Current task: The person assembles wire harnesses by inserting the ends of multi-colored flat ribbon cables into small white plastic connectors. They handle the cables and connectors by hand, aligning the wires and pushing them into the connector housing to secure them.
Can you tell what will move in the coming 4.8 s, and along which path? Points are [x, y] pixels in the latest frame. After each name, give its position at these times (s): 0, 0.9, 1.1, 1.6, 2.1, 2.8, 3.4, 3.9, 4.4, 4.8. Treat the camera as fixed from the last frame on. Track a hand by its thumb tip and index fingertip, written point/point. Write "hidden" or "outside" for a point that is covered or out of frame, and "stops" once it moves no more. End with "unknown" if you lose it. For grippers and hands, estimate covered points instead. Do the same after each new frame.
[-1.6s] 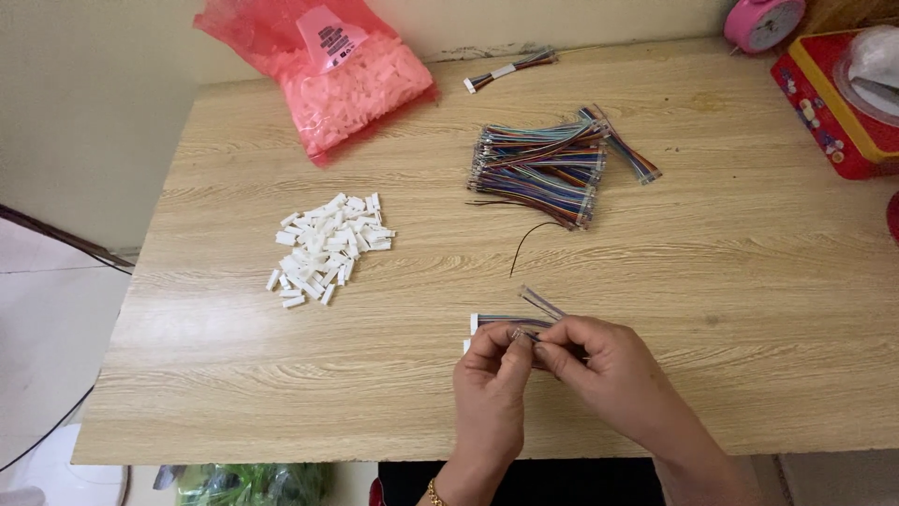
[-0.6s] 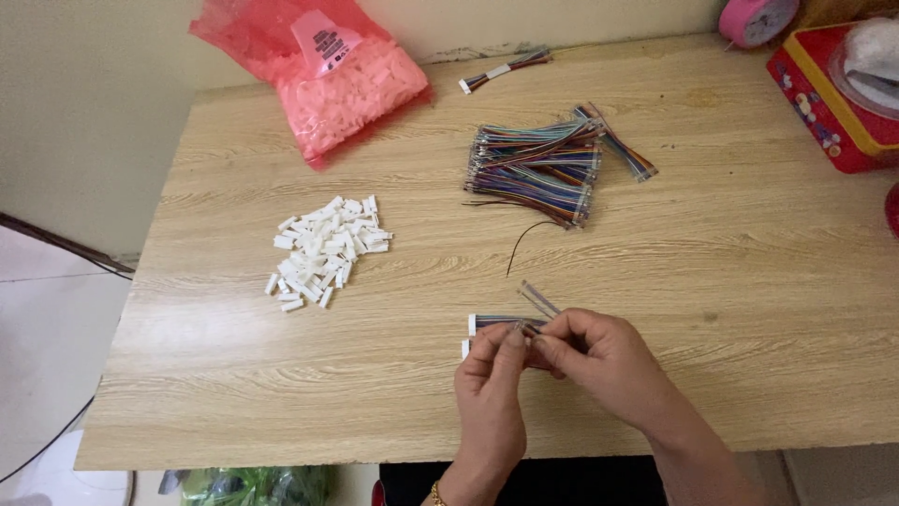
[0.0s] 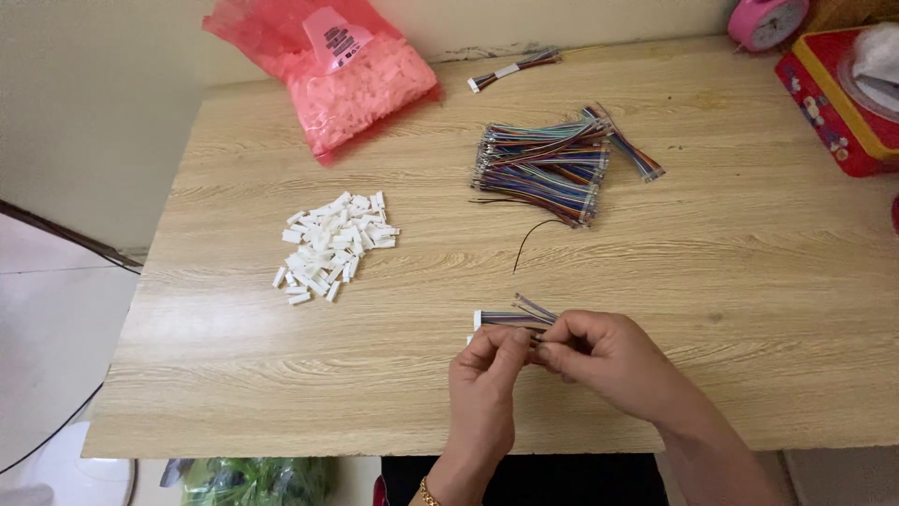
multi-colored ribbon cable bunch: [545, 326] [550, 328] [547, 328] [545, 329] [545, 328] [550, 330] [540, 330] [532, 323] [524, 324] [509, 298]
left hand: [517, 336]/[532, 339] [527, 344]/[532, 345] [523, 341]/[529, 345] [524, 341]/[534, 339] [521, 339]/[528, 344] [519, 333]/[538, 338] [511, 332]/[529, 336] [498, 331]/[510, 310] [505, 344]/[517, 316] [495, 310]/[501, 309]
right hand: [544, 350]/[546, 357] [547, 353]/[552, 360] [544, 351]/[549, 357] [545, 348]/[548, 358] [541, 350]/[546, 360] [547, 354]/[551, 364] [541, 344]/[541, 358] [539, 333]/[540, 348] [532, 333]/[530, 343] [514, 312]/[517, 322]

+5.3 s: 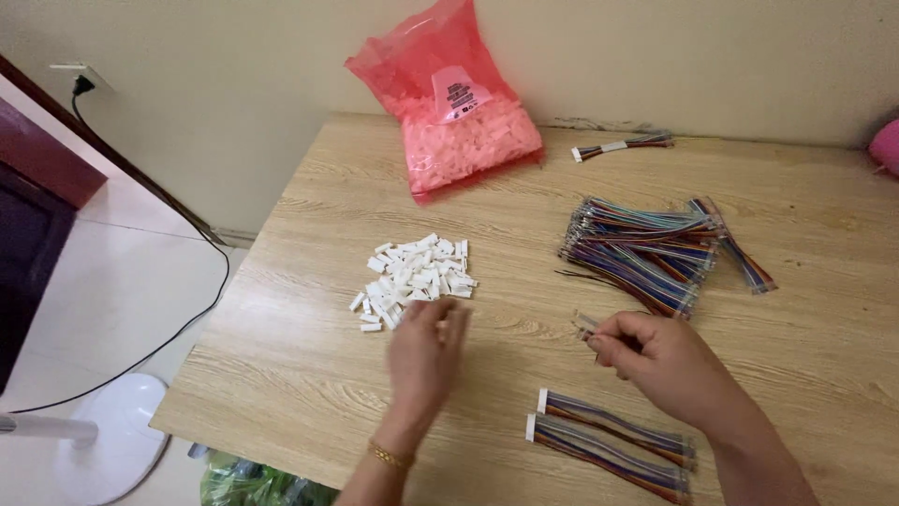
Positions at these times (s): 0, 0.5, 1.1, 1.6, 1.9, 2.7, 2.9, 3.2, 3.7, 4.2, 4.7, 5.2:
multi-colored ribbon cable bunch: [590, 329] [584, 313] [576, 320] [578, 317] [575, 319] [580, 324] [581, 324] [582, 325] [585, 324] [588, 334] [624, 396] [630, 420]
small white plastic connector: hidden hidden [550, 308] [554, 317] [555, 317] [562, 319] [561, 319] [563, 321] [563, 323] [565, 329] [573, 367] [574, 392]
left hand: [465, 312]/[457, 306] [433, 314]/[428, 311] [546, 315]/[548, 298] [549, 316]/[555, 301] [548, 317]/[557, 302] [553, 319]/[564, 304] [554, 318]/[566, 305] [556, 320]/[568, 306] [556, 322]/[566, 310] [563, 331]/[571, 315] [571, 373]/[580, 350] [570, 403]/[578, 377]
right hand: [589, 339]/[595, 352] [589, 321]/[587, 332] [580, 327]/[581, 339] [575, 329]/[579, 341] [575, 333]/[576, 342] [577, 335]/[580, 347] [580, 337]/[584, 348] [576, 337]/[583, 348] [581, 343]/[587, 343] [582, 345]/[591, 358] [593, 390]/[610, 400] [597, 425]/[606, 427]

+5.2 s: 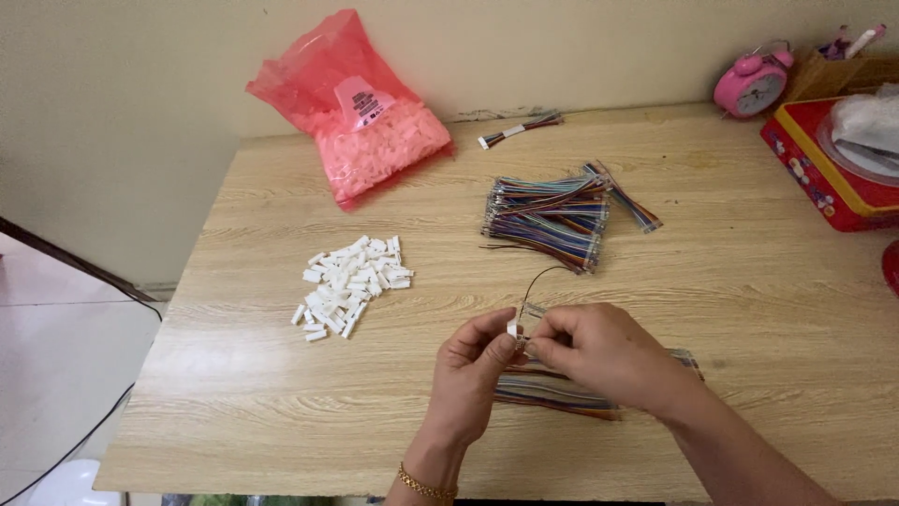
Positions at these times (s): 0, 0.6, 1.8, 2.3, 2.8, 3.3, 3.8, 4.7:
right hand: [533, 349]/[542, 351] [530, 356]/[539, 354] [525, 357]/[536, 352] [525, 355]/[541, 354] [531, 356]/[541, 356] [533, 354]/[547, 349] [529, 361]/[554, 360] [537, 363]/[552, 373]

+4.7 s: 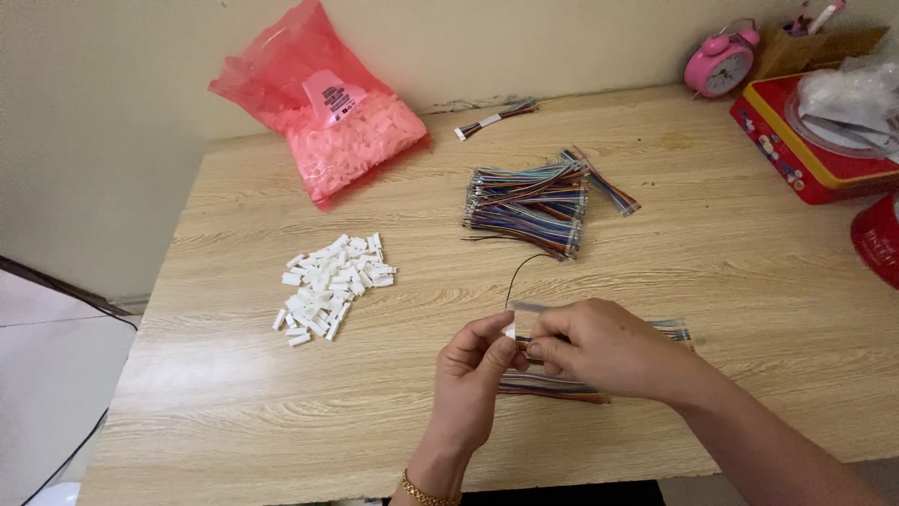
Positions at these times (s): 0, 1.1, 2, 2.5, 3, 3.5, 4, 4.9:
multi-colored ribbon cable bunch: [565, 336] [563, 351] [565, 353] [526, 348] [538, 349] [550, 323] stops
small white plastic connector: [510, 332] [502, 350] [507, 359] [435, 338] [457, 326] [481, 313] hidden hidden
left hand: [511, 343]/[513, 318] [499, 356]/[502, 335] [502, 366]/[505, 346] [430, 346]/[431, 323] [467, 345]/[470, 330] [602, 353]/[591, 340] [595, 342]/[603, 348] [586, 338]/[593, 346]
right hand: [526, 351]/[542, 360] [521, 372]/[531, 367] [524, 373]/[538, 380] [595, 339]/[580, 327] [593, 347]/[590, 354] [609, 347]/[599, 354] [613, 350]/[609, 360] [613, 352]/[612, 361]

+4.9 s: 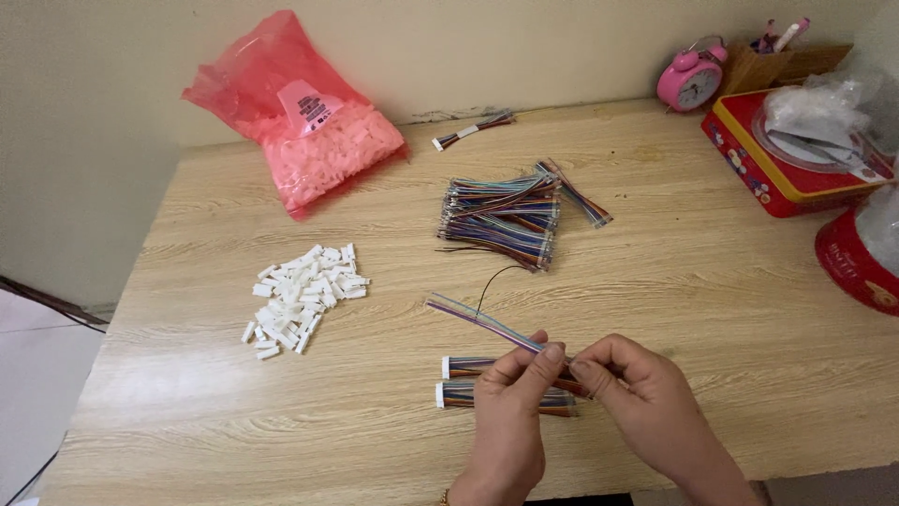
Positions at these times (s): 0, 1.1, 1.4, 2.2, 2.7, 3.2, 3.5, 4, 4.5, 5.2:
multi-colored ribbon cable bunch: [523, 343] [535, 363] [541, 367] [554, 375] [553, 368] [552, 377] [552, 366] [550, 366] [550, 376] [552, 385]
small white plastic connector: hidden [504, 330] [518, 344] [519, 343] [522, 340] [526, 349] [524, 333] [515, 336] [517, 347] hidden
left hand: [553, 354]/[560, 362] [520, 350]/[529, 359] [524, 355]/[533, 352] [530, 357]/[544, 356] [522, 356]/[536, 358] [517, 356]/[531, 363] [521, 358]/[535, 360] [516, 356]/[532, 360] [503, 350]/[529, 363] [517, 357]/[534, 358]
right hand: [580, 367]/[580, 376] [538, 362]/[535, 367] [548, 365]/[549, 374] [563, 364]/[564, 378] [563, 371]/[566, 376] [561, 372]/[560, 383] [558, 375]/[566, 377] [558, 371]/[561, 375] [562, 370]/[561, 381] [558, 374]/[555, 386]

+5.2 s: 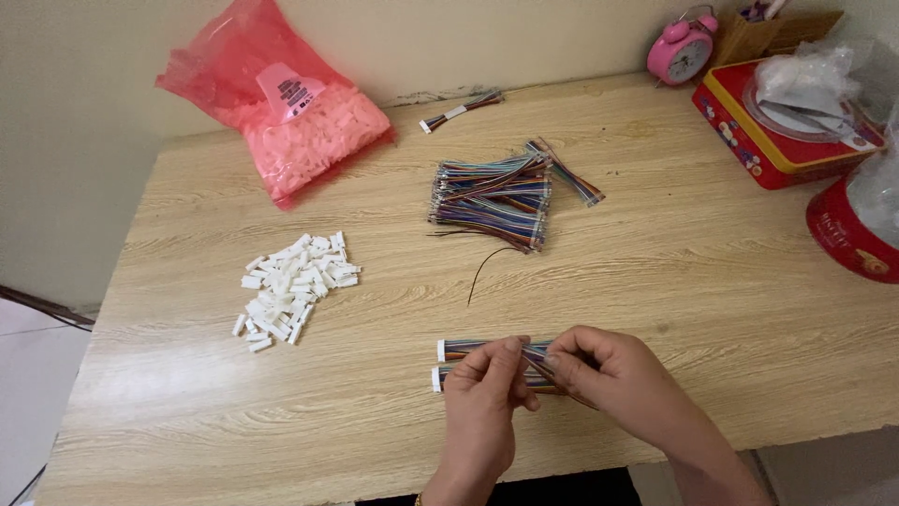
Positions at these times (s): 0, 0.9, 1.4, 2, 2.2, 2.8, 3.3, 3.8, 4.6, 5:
multi-colored ribbon cable bunch: [546, 370] [556, 386] [561, 395] [557, 394] [555, 388] [570, 390] [571, 392] [553, 385] [542, 376] [543, 375]
left hand: [511, 343]/[528, 343] [517, 346]/[530, 350] [516, 345]/[534, 352] [519, 346]/[534, 359] [521, 348]/[532, 360] [490, 365]/[488, 348] [513, 367]/[518, 358] [503, 348]/[515, 365] [508, 353]/[517, 373] [510, 353]/[522, 372]

